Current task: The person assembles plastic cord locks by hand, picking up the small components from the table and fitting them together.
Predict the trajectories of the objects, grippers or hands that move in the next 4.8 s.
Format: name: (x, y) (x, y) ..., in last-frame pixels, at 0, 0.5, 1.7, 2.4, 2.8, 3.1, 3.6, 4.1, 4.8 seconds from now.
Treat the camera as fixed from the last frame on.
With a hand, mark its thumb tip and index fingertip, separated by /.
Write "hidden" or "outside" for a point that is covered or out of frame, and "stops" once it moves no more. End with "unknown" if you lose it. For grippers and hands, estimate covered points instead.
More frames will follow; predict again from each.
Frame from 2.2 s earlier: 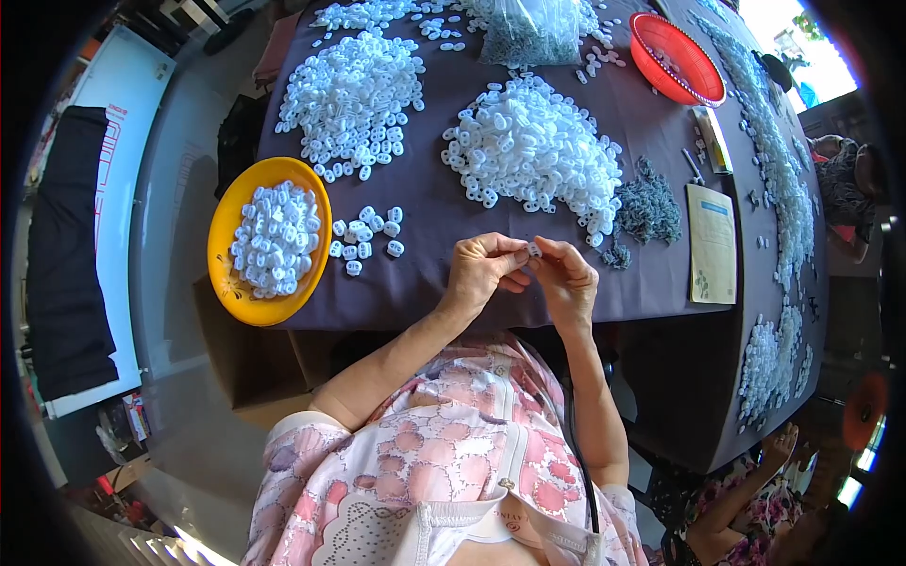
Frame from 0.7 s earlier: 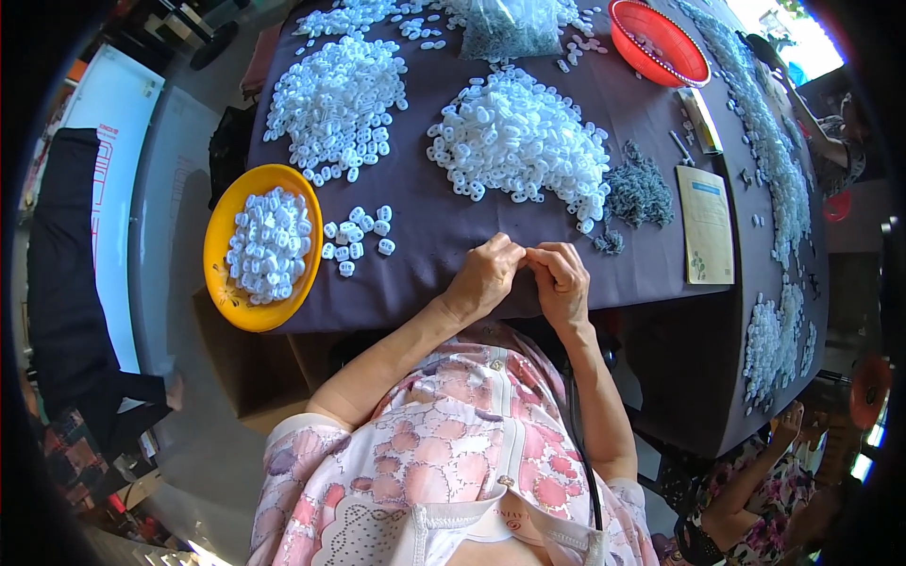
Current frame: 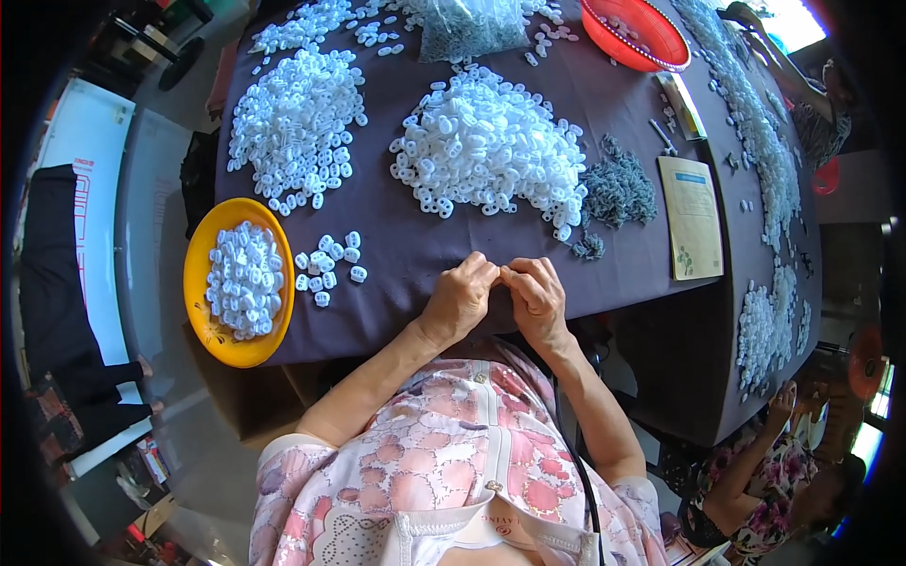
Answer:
white plastic cord lock: hidden (500, 269) (403, 272) (393, 275) stops
white cord lock shell: hidden hidden hidden hidden hidden (490, 237) (485, 265) stops
left hand: (492, 275)/(493, 277) (494, 263)/(493, 262) (396, 264)/(393, 270) (506, 220)/(505, 220) (498, 236)/(499, 237) (498, 248)/(492, 248) (482, 257)/(486, 255) stops
right hand: (512, 282)/(506, 271) (512, 273)/(511, 262) (544, 266)/(543, 263) (533, 271)/(535, 268) (533, 262)/(531, 255) (521, 258)/(518, 252) (500, 266)/(498, 256) stops

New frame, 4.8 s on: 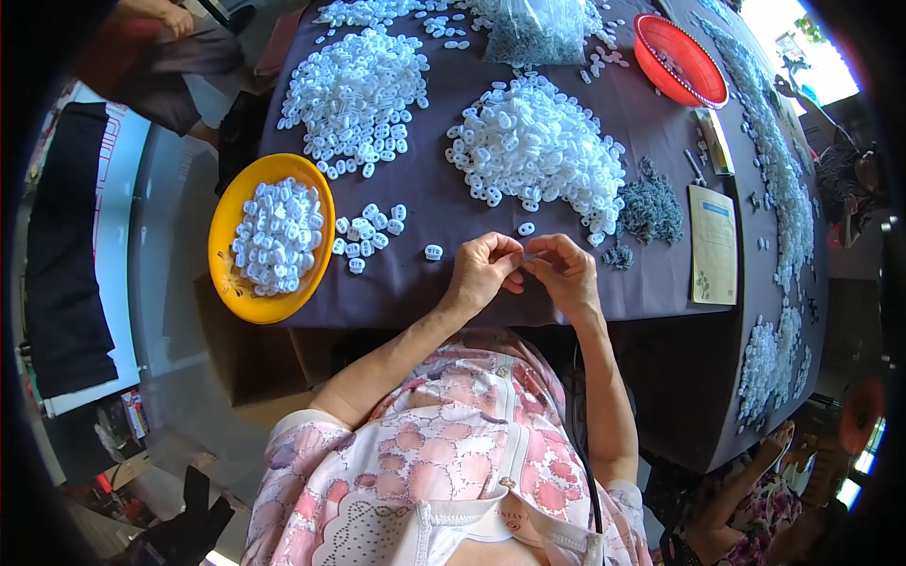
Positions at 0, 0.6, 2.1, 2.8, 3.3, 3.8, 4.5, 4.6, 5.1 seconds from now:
left hand: (520, 254)/(522, 252) (512, 243)/(513, 244) (514, 242)/(516, 245) (518, 244)/(519, 246) (522, 244)/(527, 246) (533, 265)/(539, 260) (533, 267)/(530, 270) (530, 270)/(529, 273) (526, 276)/(529, 276)
right hand: (533, 260)/(534, 249) (533, 235)/(531, 225) (534, 246)/(534, 236) (530, 248)/(530, 238) (530, 252)/(530, 240) (549, 274)/(545, 266) (547, 275)/(546, 268) (546, 276)/(546, 270) (545, 285)/(540, 273)

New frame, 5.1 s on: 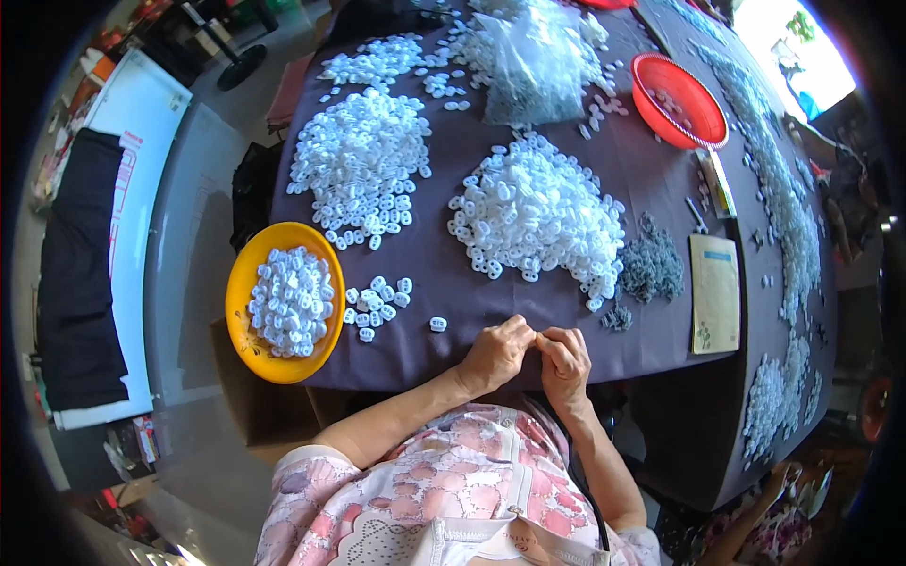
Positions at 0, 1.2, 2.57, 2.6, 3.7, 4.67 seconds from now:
white plastic cord lock: (437, 324) (420, 320) stops
white cord lock shell: hidden hidden (589, 306) (586, 307) (582, 311) (537, 324)
left hand: (526, 339)/(529, 339) (421, 311)/(414, 315) (584, 309)/(582, 304) (580, 309)/(579, 305) (574, 309)/(573, 310) (534, 318)/(533, 321)
right hand: (545, 347)/(540, 337) (611, 320)/(614, 317) (599, 325)/(603, 318) (600, 325)/(603, 318) (599, 325)/(597, 321) (553, 323)/(550, 316)

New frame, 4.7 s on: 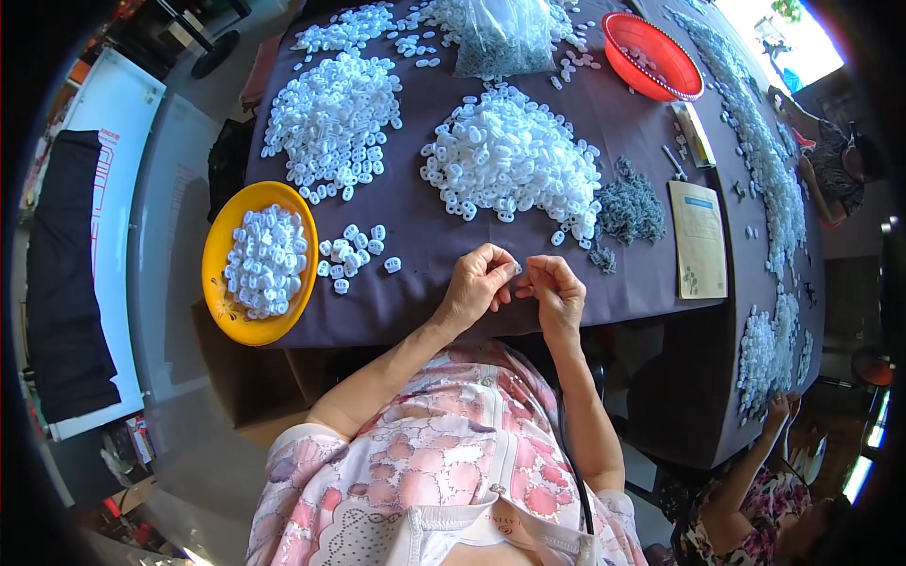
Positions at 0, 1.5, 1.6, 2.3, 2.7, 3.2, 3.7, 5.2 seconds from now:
white cord lock insert: (558, 238) (558, 238) (558, 238) (552, 246) (529, 257) (524, 261) (521, 261) hidden
right hand: (533, 268)/(530, 261) (527, 273)/(528, 264) (528, 273)/(529, 263) (548, 252)/(550, 248) (530, 259)/(529, 249) (527, 265)/(524, 253) (521, 272)/(518, 256) (528, 281)/(526, 270)

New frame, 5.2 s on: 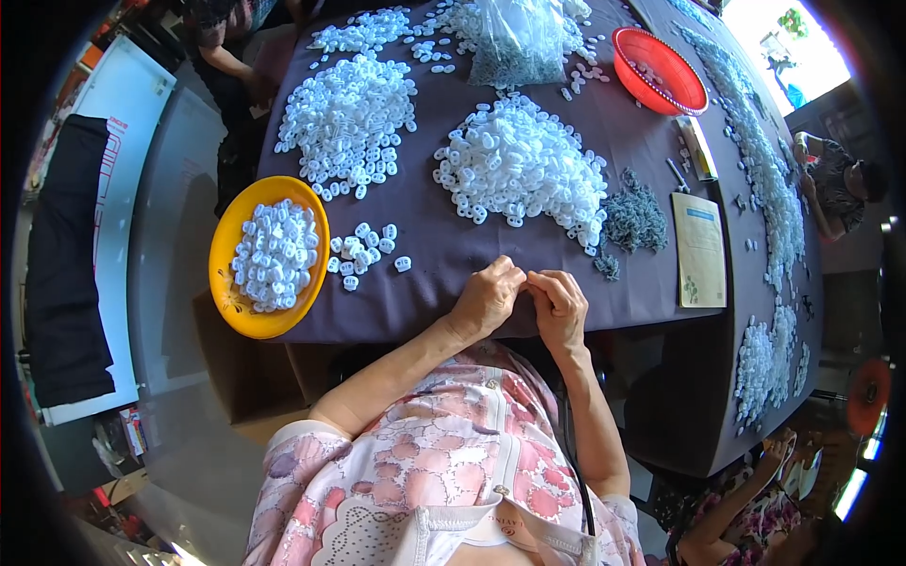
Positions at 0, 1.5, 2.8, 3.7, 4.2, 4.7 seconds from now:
white cord lock shell: hidden (524, 280) (445, 272) hidden hidden hidden
left hand: (521, 280)/(516, 284) (523, 269)/(515, 277) (437, 263)/(438, 275) (410, 261)/(402, 263) (516, 237)/(511, 234) (528, 229)/(516, 218)
right hand: (534, 286)/(532, 274) (526, 292)/(532, 269) (616, 284)/(618, 279) (611, 280)/(613, 278) (611, 280)/(610, 275) unknown

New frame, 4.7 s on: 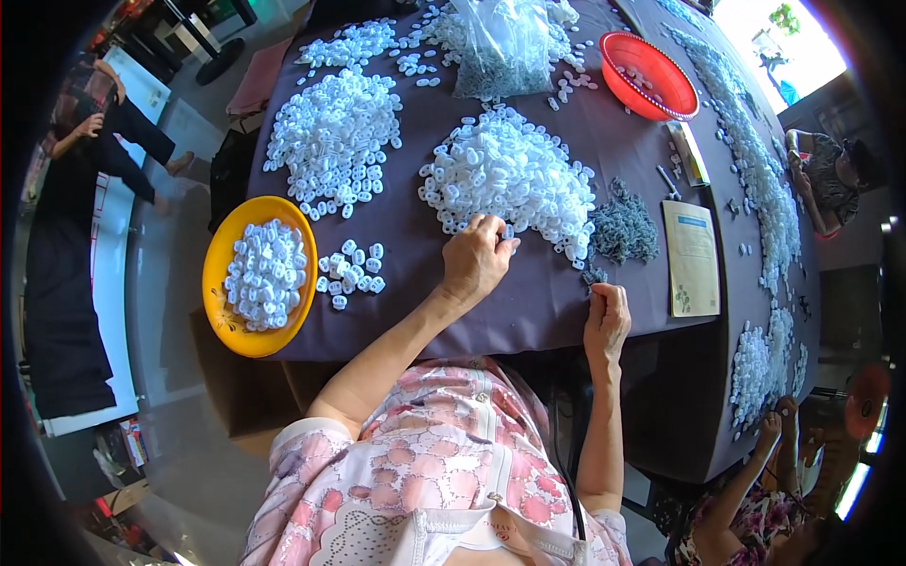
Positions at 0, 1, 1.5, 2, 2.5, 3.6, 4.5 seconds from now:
white cord lock shell: hidden (502, 245) (498, 241) hidden hidden (508, 284) (484, 289)
left hand: (515, 243)/(503, 233) (502, 249)/(499, 237) (498, 237)/(496, 241) (492, 235)/(490, 232) (508, 269)/(513, 268) (507, 278)/(511, 279) (487, 286)/(487, 286)

